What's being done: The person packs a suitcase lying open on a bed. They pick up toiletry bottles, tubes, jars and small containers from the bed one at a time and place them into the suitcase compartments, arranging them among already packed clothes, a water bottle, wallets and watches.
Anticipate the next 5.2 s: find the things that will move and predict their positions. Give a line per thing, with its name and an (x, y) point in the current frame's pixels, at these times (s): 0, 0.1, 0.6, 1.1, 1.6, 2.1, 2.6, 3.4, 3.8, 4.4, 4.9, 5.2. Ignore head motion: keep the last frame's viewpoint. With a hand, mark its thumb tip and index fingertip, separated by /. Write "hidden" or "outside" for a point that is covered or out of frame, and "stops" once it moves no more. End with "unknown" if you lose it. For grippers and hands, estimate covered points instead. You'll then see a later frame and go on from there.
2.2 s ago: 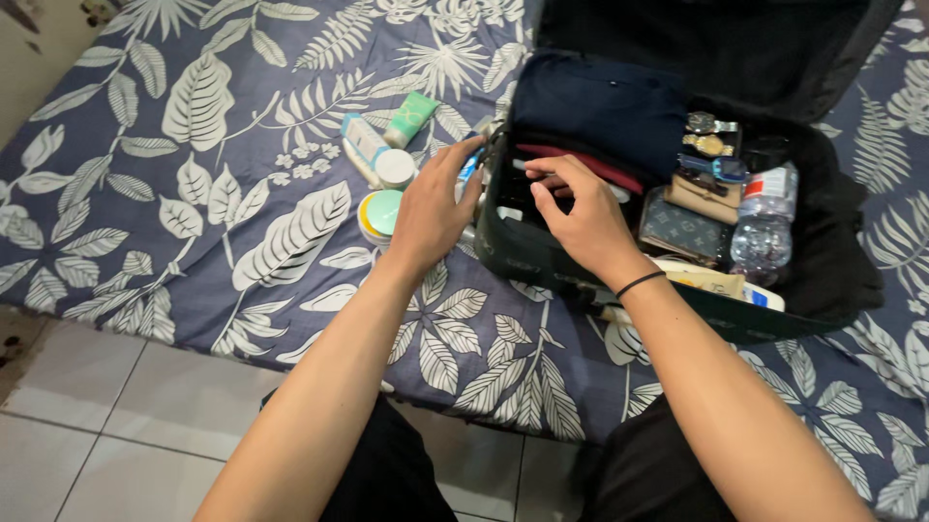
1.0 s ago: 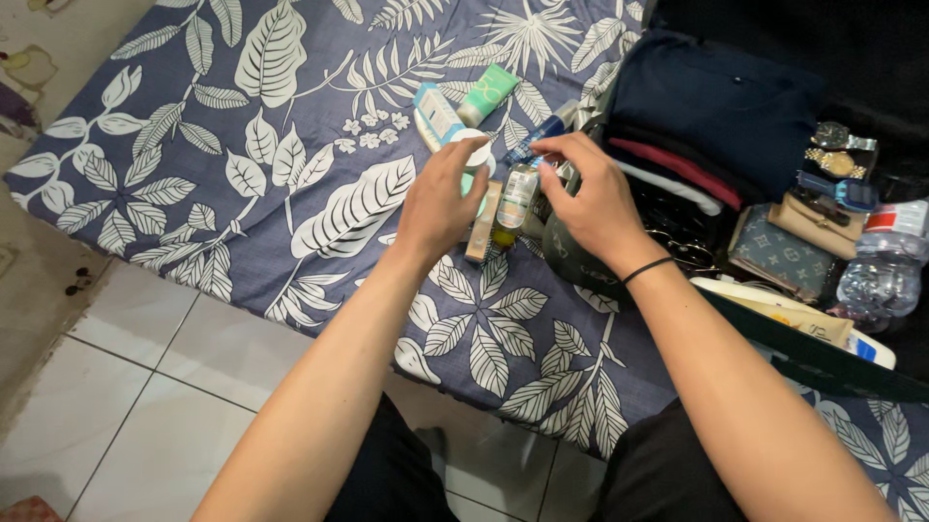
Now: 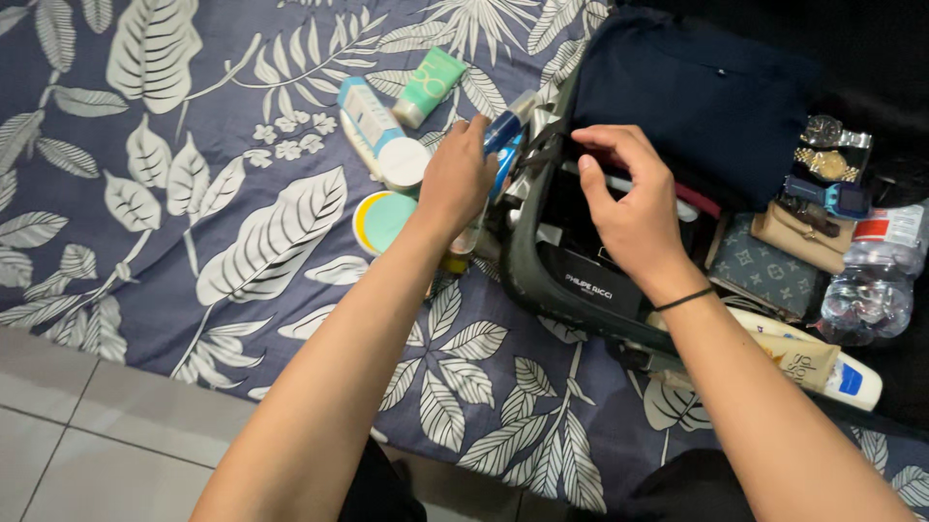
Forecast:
dark blue spray bottle with clear cap: (504, 129) (506, 125) (520, 119) (535, 82) (643, 88) (732, 184) (721, 187) (737, 166) (753, 188) (779, 223) (776, 272) (801, 297)
left hand: (491, 156)/(486, 121) (489, 162)/(485, 126) (497, 157)/(496, 121) (516, 143)/(504, 84) (594, 173)/(598, 91) (673, 268)/(680, 189) (703, 275)/(676, 221) (669, 247)/(690, 189) (686, 262)/(697, 205) (734, 297)/(740, 219) (739, 238)/(726, 190) (751, 268)/(744, 220)
right hand: (583, 160)/(579, 139) (587, 160)/(583, 138) (627, 163)/(624, 140) (667, 185)/(664, 161) (679, 218)/(685, 180) (685, 268)/(693, 215) (689, 272)/(687, 216) (699, 229)/(729, 161) (697, 245)/(719, 183) (738, 275)/(751, 220) (793, 323)/(789, 261) (816, 336)/(806, 280)

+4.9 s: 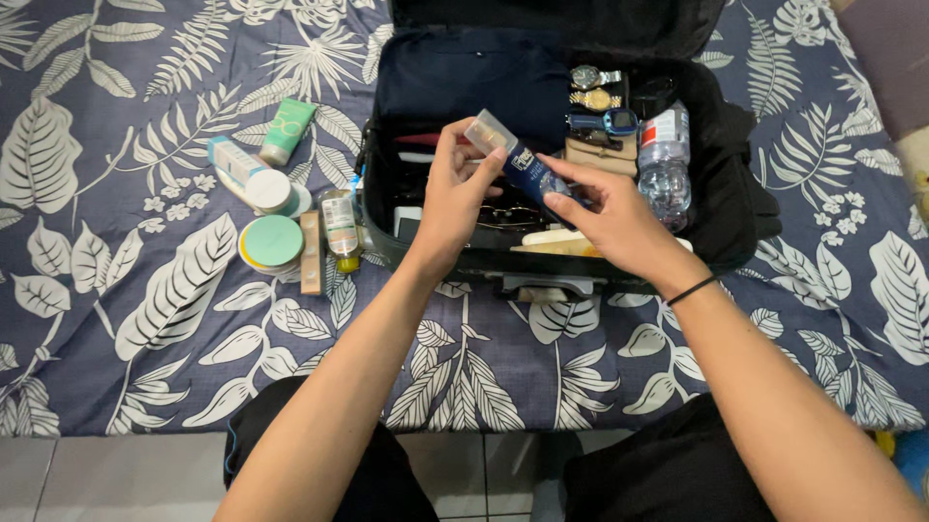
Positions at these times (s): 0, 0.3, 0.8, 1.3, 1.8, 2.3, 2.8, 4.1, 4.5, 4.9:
dark blue spray bottle with clear cap: (525, 168) (556, 182) (588, 204) (588, 213) (582, 217) (583, 215) (576, 216) (537, 214) stops
left hand: (498, 154)/(486, 125) (523, 175)/(509, 143) (539, 216)/(531, 191) (538, 217)/(535, 201) (536, 218)/(533, 201) (541, 217)/(536, 204) (536, 215)/(530, 198) (536, 191)/(530, 151) (486, 193)/(478, 151) (416, 189)/(404, 147)
right hand: (547, 200)/(537, 159) (578, 207)/(565, 171) (615, 220)/(609, 198) (626, 231)/(616, 207) (617, 232)/(610, 213) (619, 228)/(616, 208) (614, 217)/(614, 194) (576, 187)/(573, 178) (543, 184)/(539, 170) (469, 168)/(464, 153)

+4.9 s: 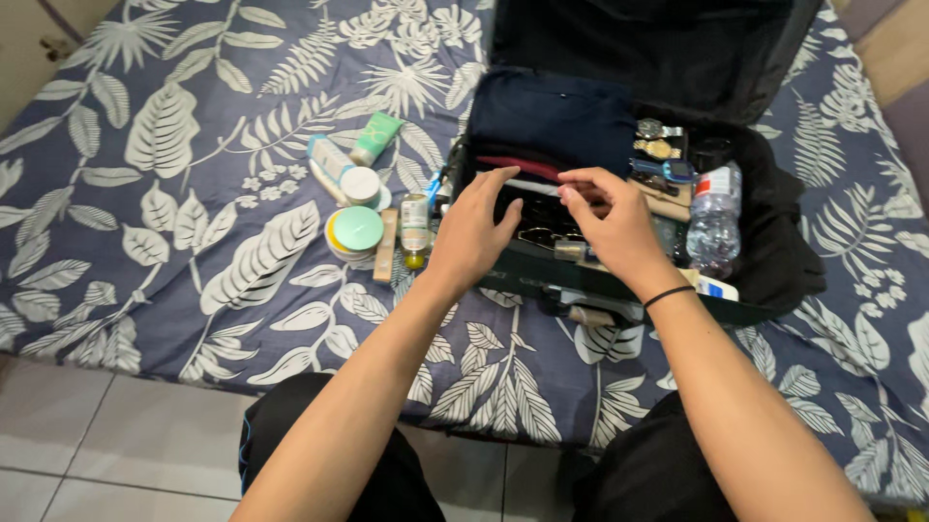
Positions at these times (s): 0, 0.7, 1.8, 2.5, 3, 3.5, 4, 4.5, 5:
bright blue spray bottle: (434, 190) (434, 190) (434, 190) (435, 193) (429, 175) (420, 143) (431, 130) (500, 145) (527, 159)
left hand: (518, 204)/(513, 167) (438, 179)/(429, 148) (441, 192)/(431, 164) (430, 219)/(420, 198) (431, 202)/(414, 189) (425, 173)/(407, 151) (439, 165)/(417, 138) (505, 186)/(493, 155) (531, 208)/(512, 170)
right hand: (566, 193)/(560, 181) (491, 187)/(487, 167) (484, 172)/(478, 156) (516, 181)/(508, 166) (516, 181)/(507, 166) (523, 187)/(515, 173) (521, 196)/(515, 180) (514, 213)/(515, 167) (530, 216)/(536, 176)

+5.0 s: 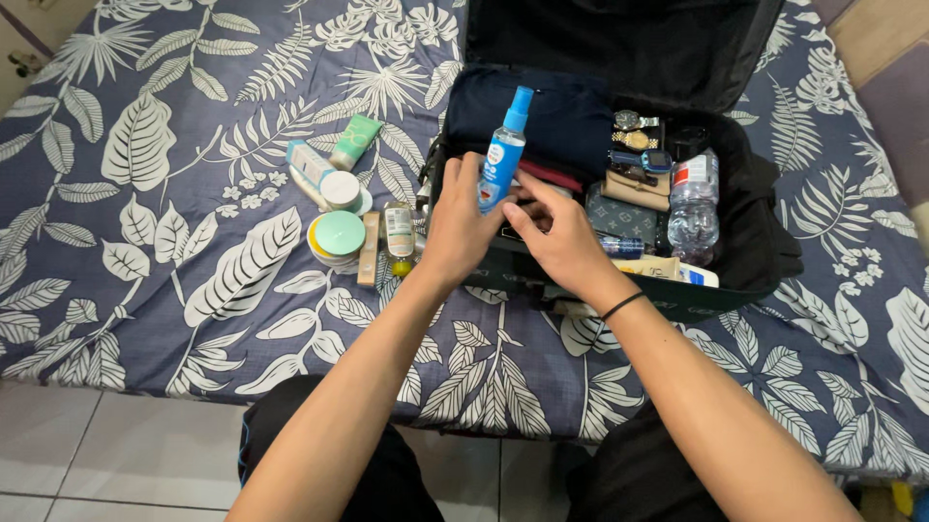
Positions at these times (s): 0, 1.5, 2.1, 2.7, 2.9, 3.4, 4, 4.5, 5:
bright blue spray bottle: (502, 154) (535, 155) (534, 177) (576, 198) (597, 208) (631, 231) (625, 239) (612, 235) (604, 236)
left hand: (509, 202)/(488, 165) (526, 205)/(522, 151) (532, 190)/(511, 125) (544, 177)/(531, 168) (557, 206)/(546, 192) (582, 235)/(580, 220) (577, 234)/(572, 229) (573, 235)/(565, 232) (574, 241)/(558, 244)
right hand: (508, 211)/(513, 171) (522, 186)/(521, 170) (531, 213)/(530, 185) (592, 221)/(586, 198) (618, 221)/(613, 204) (650, 247)/(642, 231) (646, 265)/(636, 251) (632, 264)/(625, 245) (626, 262)/(619, 246)

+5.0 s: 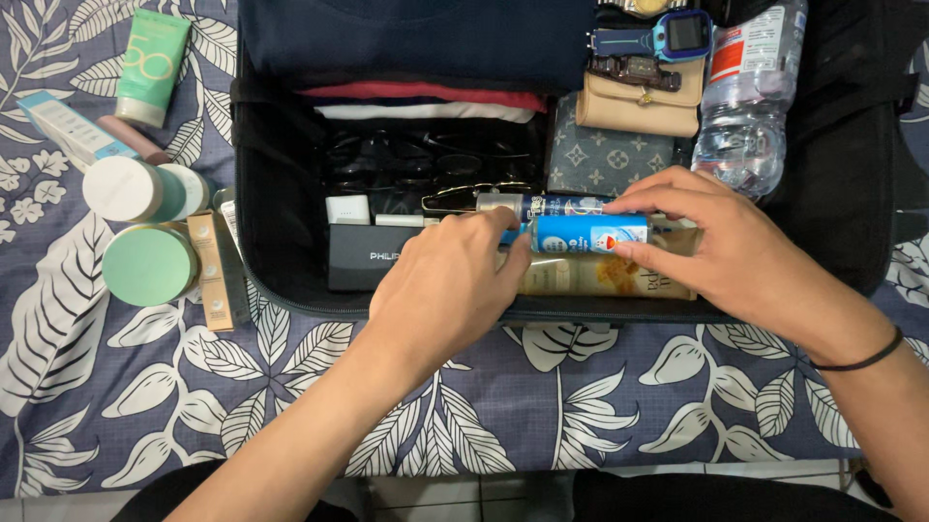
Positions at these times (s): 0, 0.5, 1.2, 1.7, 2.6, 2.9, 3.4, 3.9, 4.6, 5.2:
bright blue spray bottle: (575, 233) (567, 235) (545, 246) stops
left hand: (525, 239)/(504, 232) (528, 237)/(506, 228) (522, 225)/(509, 163) (526, 212)/(515, 161) (355, 247)/(339, 174) (228, 258)/(194, 182) (75, 251)/(39, 186) outside outside (3, 204)/outside
right hand: (617, 255)/(608, 217) (604, 256)/(598, 218) (615, 223)/(605, 183) (618, 229)/(614, 185) (474, 205)/(471, 156) (391, 206)/(387, 157) (289, 216)/(276, 166) (195, 228)/(183, 184) (68, 179)/(68, 150) (51, 105)/(56, 90)

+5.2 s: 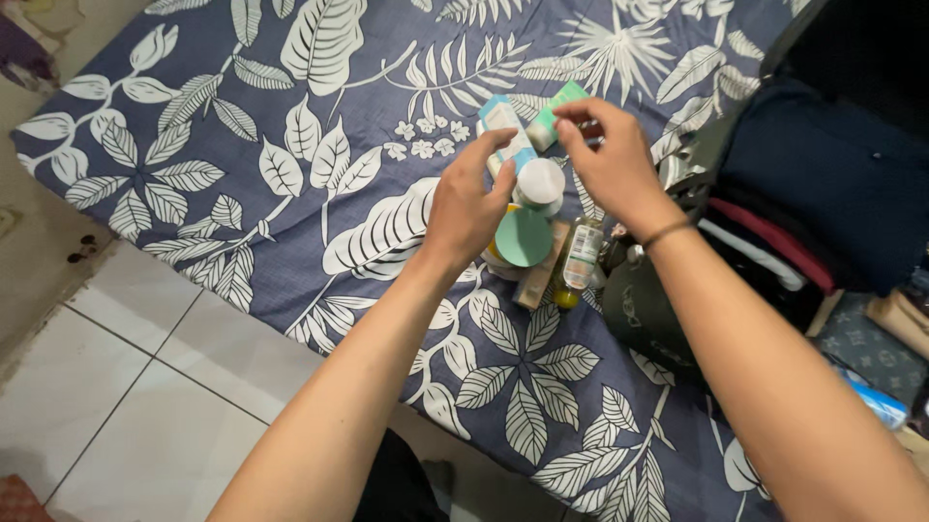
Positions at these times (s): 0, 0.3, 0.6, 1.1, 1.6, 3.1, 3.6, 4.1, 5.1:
small pink stick container: hidden hidden (523, 142) (520, 143) (514, 141) (577, 153) (661, 181) (731, 206) (801, 274)
green sunscreen tube: (556, 113) (556, 113) (556, 113) (556, 113) (578, 133) (600, 147) stops
left hand: (512, 166)/(512, 132) (513, 156)/(511, 125) (515, 159)/(514, 127) (512, 162)/(510, 132) (509, 164)/(507, 135) (592, 189)/(575, 162) (683, 227)/(671, 189) (756, 254)/(748, 221) (831, 322)/(815, 281)
right hand: (561, 127)/(559, 119) (548, 141)/(534, 142) (532, 142)/(521, 142) (517, 145)/(527, 131) (516, 149)/(510, 128) outside unknown

